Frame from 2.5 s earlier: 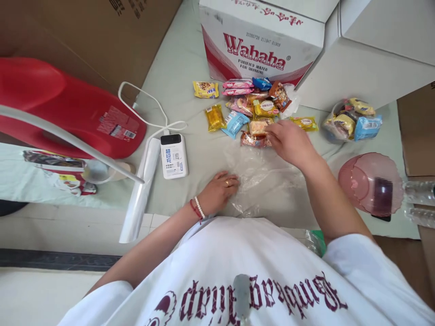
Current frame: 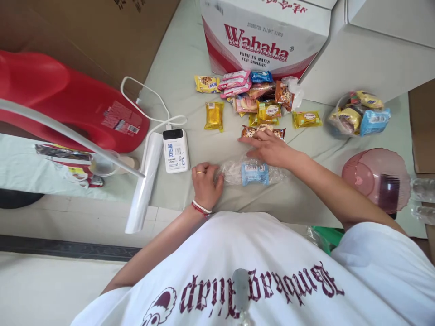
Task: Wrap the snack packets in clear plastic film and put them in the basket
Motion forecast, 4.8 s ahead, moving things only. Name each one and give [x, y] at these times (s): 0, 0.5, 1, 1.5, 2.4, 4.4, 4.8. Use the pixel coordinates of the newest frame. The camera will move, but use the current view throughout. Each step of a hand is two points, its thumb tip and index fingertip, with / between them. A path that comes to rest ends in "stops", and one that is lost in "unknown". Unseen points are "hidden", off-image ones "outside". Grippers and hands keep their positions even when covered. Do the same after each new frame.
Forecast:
clear plastic film sheet: [251, 169] [258, 165] [246, 169] [265, 172] [244, 185] [349, 113] [353, 113]
light blue snack packet: [255, 173] [255, 173] [253, 169] [263, 174] [239, 182] [348, 112] [352, 112]
left hand: [221, 173]/[220, 168] [240, 172]/[242, 158] [223, 161]/[222, 162] [254, 167]/[258, 166] [236, 186]/[235, 177] [241, 189]/[241, 177] [238, 186]/[242, 185]
right hand: [254, 155]/[248, 157] [237, 135]/[236, 137] [246, 181]/[237, 176] unknown

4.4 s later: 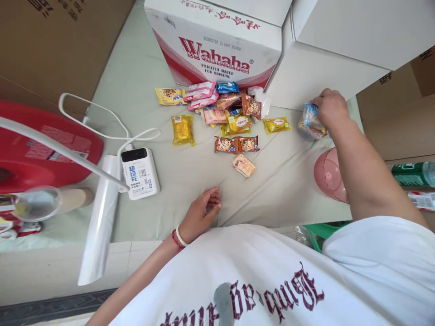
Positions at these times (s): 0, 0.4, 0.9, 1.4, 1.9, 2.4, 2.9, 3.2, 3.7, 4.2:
clear plastic film sheet: [311, 116] [314, 115] [319, 116] [331, 121] hidden hidden hidden hidden hidden hidden
light blue snack packet: [311, 115] [314, 115] [318, 115] [331, 121] [325, 121] [343, 120] [351, 111] [357, 104] stops
clear bowl filled with snack packets: [317, 121] [317, 121] [317, 121] [317, 121] [336, 121] [349, 124] [354, 114] [358, 108] stops
pink translucent plastic basket: [331, 175] [331, 175] [331, 175] [331, 175] [331, 175] [331, 175] [331, 175] [331, 175] [331, 148] [321, 131]
left hand: [220, 204]/[220, 190] [217, 202]/[221, 200] [217, 205]/[222, 204] [219, 204]/[224, 204] [219, 202]/[223, 202] [218, 202]/[222, 203] [218, 200]/[222, 201] [218, 200]/[223, 198] [212, 210]/[219, 208] [196, 215]/[203, 212]
right hand: [335, 87]/[323, 111] [315, 120]/[312, 111] [316, 130]/[315, 115] [361, 114]/[379, 104] [337, 114]/[348, 107] [328, 125]/[353, 114] unknown

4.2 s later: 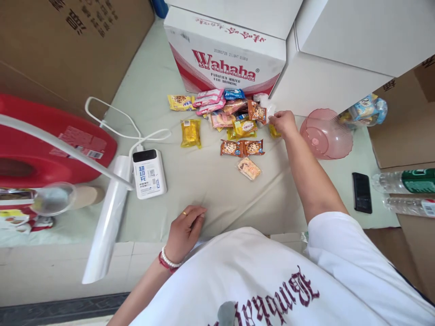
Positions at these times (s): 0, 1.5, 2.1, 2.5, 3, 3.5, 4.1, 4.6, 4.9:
clear plastic film sheet: [270, 110] [257, 170] [254, 173] [255, 176] [248, 183] [244, 184] [229, 192] [226, 197] [232, 196]
left hand: [201, 216]/[207, 214] [239, 176]/[240, 171] [238, 165]/[232, 166] [250, 183]/[246, 181] [231, 164]/[226, 173] [232, 174]/[232, 181] [211, 177]/[213, 184] [211, 183]/[216, 186] [201, 180]/[195, 179]
right hand: [268, 107]/[271, 120] [275, 178]/[279, 179] [279, 188]/[282, 188] [263, 192]/[264, 185] [263, 177]/[260, 181] [256, 185]/[259, 180] [246, 195]/[245, 198] [239, 193]/[243, 195] [268, 188]/[272, 190]

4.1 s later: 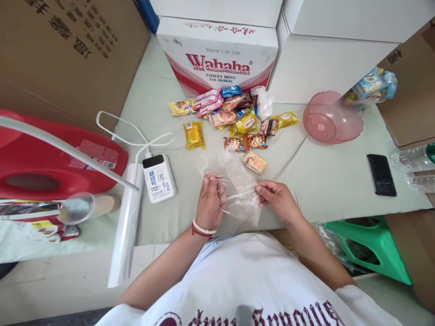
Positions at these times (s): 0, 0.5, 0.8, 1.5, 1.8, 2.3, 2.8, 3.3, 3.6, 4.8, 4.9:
clear plastic film sheet: [236, 186] [234, 191] [240, 190] [252, 188] [252, 188] [255, 193] [250, 198] stops
pale orange snack packet: [255, 163] [255, 163] [255, 163] [255, 163] [255, 163] [255, 163] [255, 163] [272, 161] [266, 166] [239, 190] [238, 191]
left hand: [216, 172]/[220, 180] [217, 178]/[223, 181] [208, 178]/[202, 178] [214, 216]/[218, 220] [239, 210]/[248, 212] [226, 224]/[235, 213] [230, 217]/[232, 192] [229, 227]/[230, 202] [229, 221]/[231, 197] [207, 222]/[219, 198] [208, 227]/[219, 202]
right hand: [253, 186]/[254, 191] [246, 185]/[251, 188] [276, 177]/[280, 180] [284, 176]/[290, 179] [281, 178]/[285, 180] [283, 181]/[286, 183] [304, 172]/[307, 176] [268, 158]/[277, 154] unknown

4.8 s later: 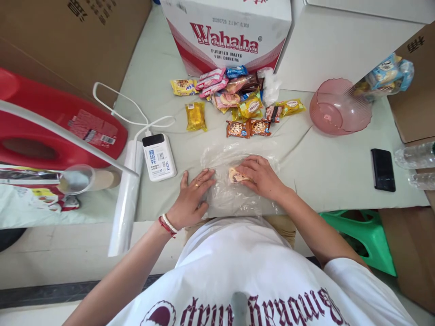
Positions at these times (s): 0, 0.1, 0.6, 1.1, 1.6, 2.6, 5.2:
clear plastic film sheet: [239, 184] [239, 184] [241, 172] [242, 166] [240, 164] [240, 170] hidden
left hand: [205, 204]/[219, 181] [206, 208]/[218, 185] [204, 179]/[209, 182] [209, 162]/[206, 152] [228, 169]/[238, 167] [212, 168]/[206, 164] [201, 202]/[205, 200]
right hand: [240, 180]/[234, 168] [244, 185]/[238, 170] [272, 188]/[268, 189] [249, 143]/[239, 140] [224, 138]/[229, 139] [238, 181]/[227, 174] [299, 87]/[302, 86]

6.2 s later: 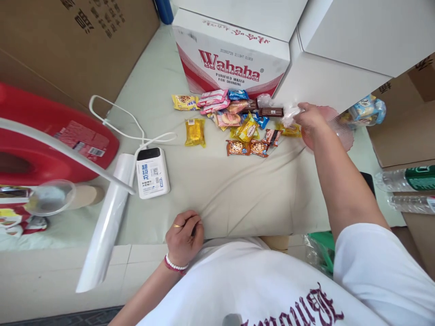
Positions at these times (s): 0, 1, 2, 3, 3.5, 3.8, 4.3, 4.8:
clear plastic film sheet: [290, 113] [262, 182] [257, 178] [262, 174] [257, 175] [250, 172] [243, 185] [247, 173]
crumpled white wad of film: [288, 120] [288, 144] stops
left hand: [198, 221]/[203, 220] [263, 186]/[257, 187] [258, 185]/[255, 185] [239, 164]/[232, 172] [235, 166]/[229, 173] [231, 161]/[222, 170] [216, 167]/[209, 173] [237, 199]/[242, 186]
right hand: [298, 113]/[296, 107] [265, 186]/[266, 181] [257, 184]/[257, 182] [287, 182]/[285, 178] [281, 185]/[282, 174] [261, 180]/[259, 179] [282, 188]/[278, 191] [279, 185]/[277, 189]

